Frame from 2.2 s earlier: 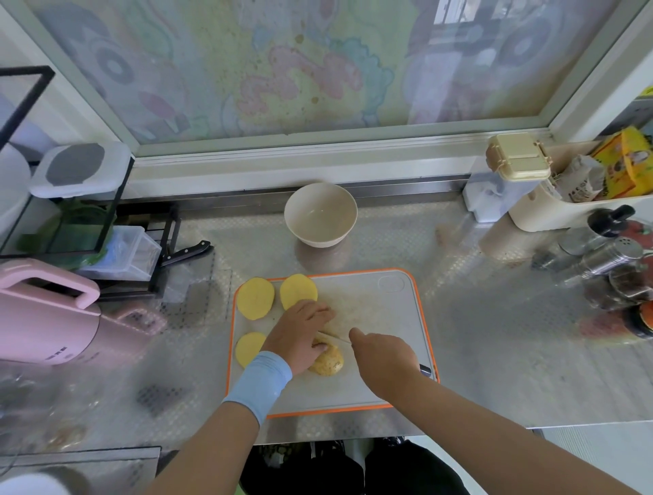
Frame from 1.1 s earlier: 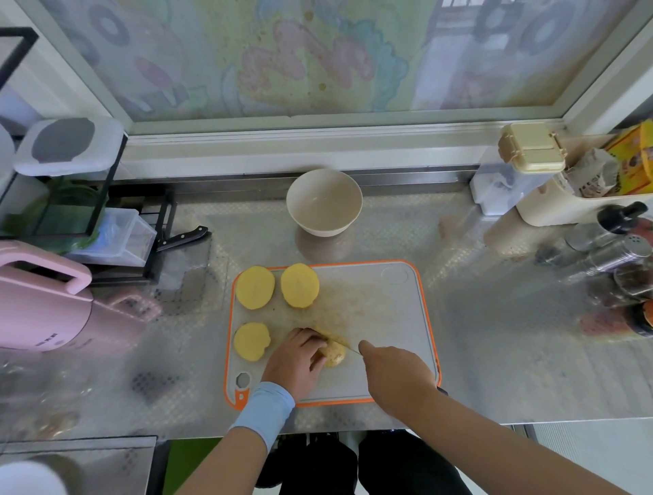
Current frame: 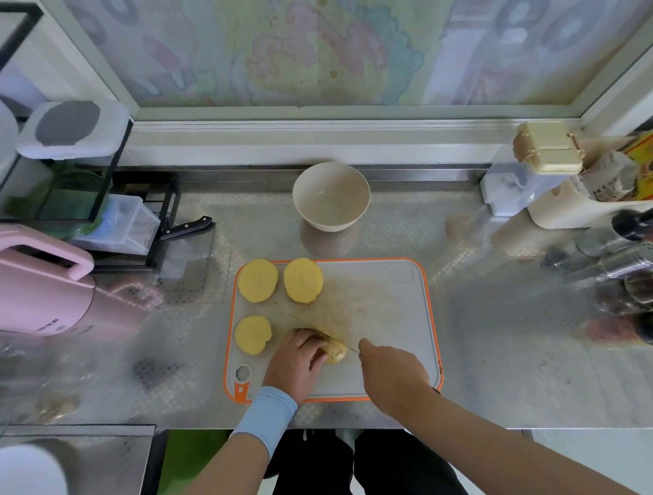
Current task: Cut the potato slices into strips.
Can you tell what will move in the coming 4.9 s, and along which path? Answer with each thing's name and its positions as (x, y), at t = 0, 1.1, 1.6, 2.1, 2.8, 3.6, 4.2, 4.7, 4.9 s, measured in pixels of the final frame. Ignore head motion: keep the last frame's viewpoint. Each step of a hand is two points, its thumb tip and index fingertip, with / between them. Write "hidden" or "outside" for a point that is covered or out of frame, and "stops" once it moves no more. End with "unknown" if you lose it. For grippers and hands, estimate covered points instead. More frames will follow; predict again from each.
cleaver with black handle: (347, 347) (350, 341) (354, 312) (343, 351) (336, 342) (330, 344) (334, 348) (330, 343) (329, 344)
left hand: (323, 357)/(323, 347) (329, 322)/(330, 324) (285, 298)/(291, 295) (321, 352)/(320, 349) (321, 357)/(320, 351) stops
right hand: (373, 360)/(371, 363) (376, 350)/(372, 347) (378, 326)/(384, 339) (375, 372)/(366, 364) (376, 366)/(364, 356) (365, 366)/(360, 360) (373, 375)/(364, 369) (363, 368)/(358, 365) (361, 366)/(358, 364)

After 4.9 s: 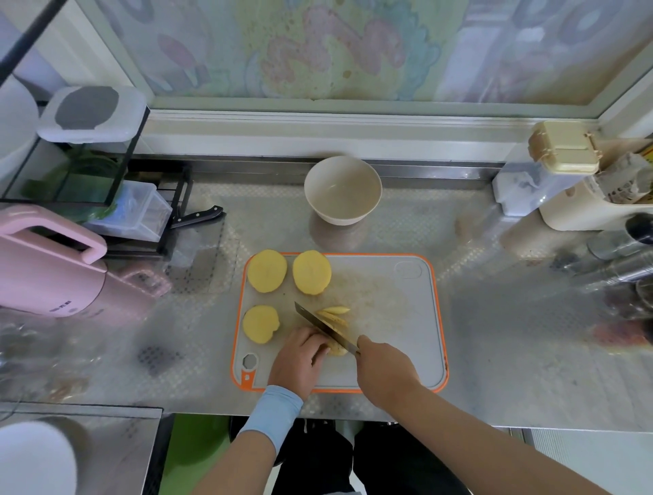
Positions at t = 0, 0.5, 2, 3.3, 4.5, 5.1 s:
cleaver with black handle: (337, 336) (334, 340) (340, 350) (376, 289) stops
left hand: (324, 349)/(325, 346) (324, 350)/(327, 349) (320, 346)/(321, 348) (326, 313)/(335, 308) (324, 315)/(329, 313) (327, 307)/(325, 309)
right hand: (367, 359)/(365, 357) (365, 362)/(363, 362) (371, 381)/(368, 375) (397, 329)/(389, 316) (346, 317)/(349, 317) (346, 310)/(348, 310)

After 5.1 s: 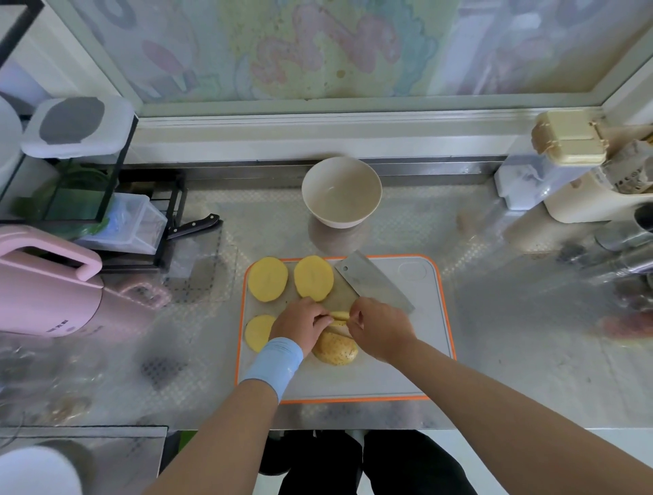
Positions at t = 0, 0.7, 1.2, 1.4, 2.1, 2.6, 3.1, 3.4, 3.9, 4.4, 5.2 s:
cleaver with black handle: (380, 288) (380, 288) (380, 288) (380, 288) (380, 288) (380, 288) (380, 288) (380, 288) (382, 291) (383, 319) (355, 335)
skin-on potato piece: (336, 344) (337, 344) (338, 346) (340, 344) (337, 348) (334, 350) (335, 350) (340, 348) (338, 353) (344, 351) (347, 352)
left hand: (331, 314)/(329, 316) (330, 307)/(329, 307) (334, 319)/(340, 320) (335, 357)/(340, 323) (345, 363)/(331, 326) (317, 299)/(316, 271) (333, 336)/(330, 308) (343, 368)/(334, 323) (317, 328)/(318, 314) (342, 371)/(346, 359) (344, 361)/(347, 355)
right hand: (351, 317)/(352, 316) (346, 314)/(342, 311) (362, 327)/(343, 330) (371, 337)/(359, 328) (364, 351)/(347, 336) (352, 309)/(344, 283) (370, 324)/(352, 311) (371, 351)/(344, 332) (407, 347)/(396, 313) (410, 342)/(407, 340) (386, 359)/(373, 345)

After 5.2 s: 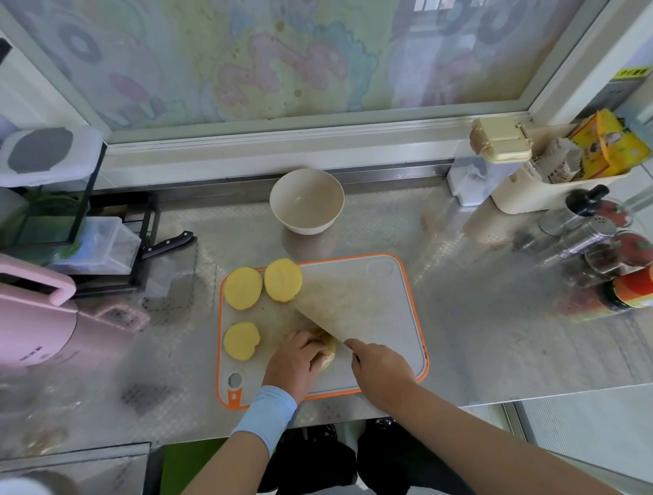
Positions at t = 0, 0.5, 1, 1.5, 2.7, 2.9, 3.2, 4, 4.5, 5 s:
cleaver with black handle: (331, 334) (326, 337) (331, 341) (326, 332) (335, 348) (330, 341) (323, 338) (325, 346) (326, 345) (319, 340)
right hand: (358, 351)/(346, 340) (370, 368)/(352, 351) (374, 371)/(360, 362) (359, 358)/(351, 353) (369, 375)/(359, 367) (367, 370)/(357, 361) (358, 363)/(351, 357) (364, 372)/(358, 369) (364, 372)/(353, 365) (355, 366)/(349, 363)

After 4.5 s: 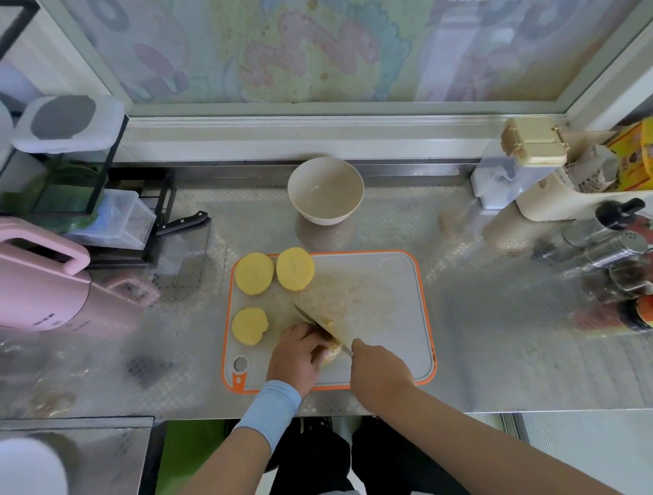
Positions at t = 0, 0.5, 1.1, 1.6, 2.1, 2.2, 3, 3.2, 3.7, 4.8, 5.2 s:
cleaver with black handle: (333, 338) (326, 333) (327, 335) (329, 343) (321, 333) (321, 333) (325, 346) (324, 347) (316, 337) (317, 345) (314, 342)
left hand: (322, 357)/(325, 349) (323, 356)/(327, 347) (319, 357)/(321, 352) (320, 357)/(320, 353) (321, 356)/(322, 353) (319, 357)/(322, 351) (318, 359)/(318, 356) (318, 359)/(317, 356) (318, 359)/(320, 354) (315, 361)/(315, 361) (315, 360)/(315, 359)
right hand: (370, 369)/(360, 360) (361, 362)/(356, 358) (357, 356)/(357, 361) (370, 380)/(358, 367) (353, 359)/(351, 360) (353, 359)/(351, 360) (359, 370)/(356, 370) (361, 375)/(354, 369) (349, 367)/(343, 356) (350, 373)/(347, 368) (348, 375)/(344, 364)

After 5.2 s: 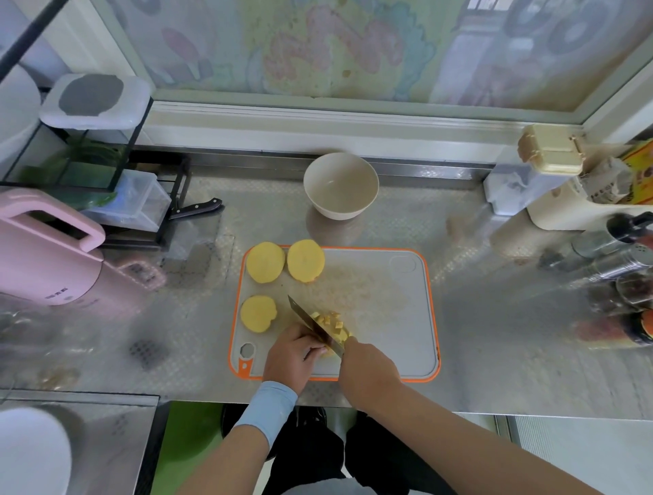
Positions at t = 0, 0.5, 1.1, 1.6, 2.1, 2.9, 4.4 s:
cleaver with black handle: (322, 333) (322, 330) (322, 330) (321, 337) (315, 331) (311, 330) (333, 324)
skin-on potato piece: (331, 329) (331, 328) (330, 329) (331, 330) (331, 329) (330, 329) (342, 319)
right hand: (355, 367)/(350, 356) (351, 359)/(348, 355) (349, 353)/(347, 355) (347, 369)/(345, 362) (343, 366)/(340, 361) (340, 360)/(338, 355) (357, 337)/(364, 345)

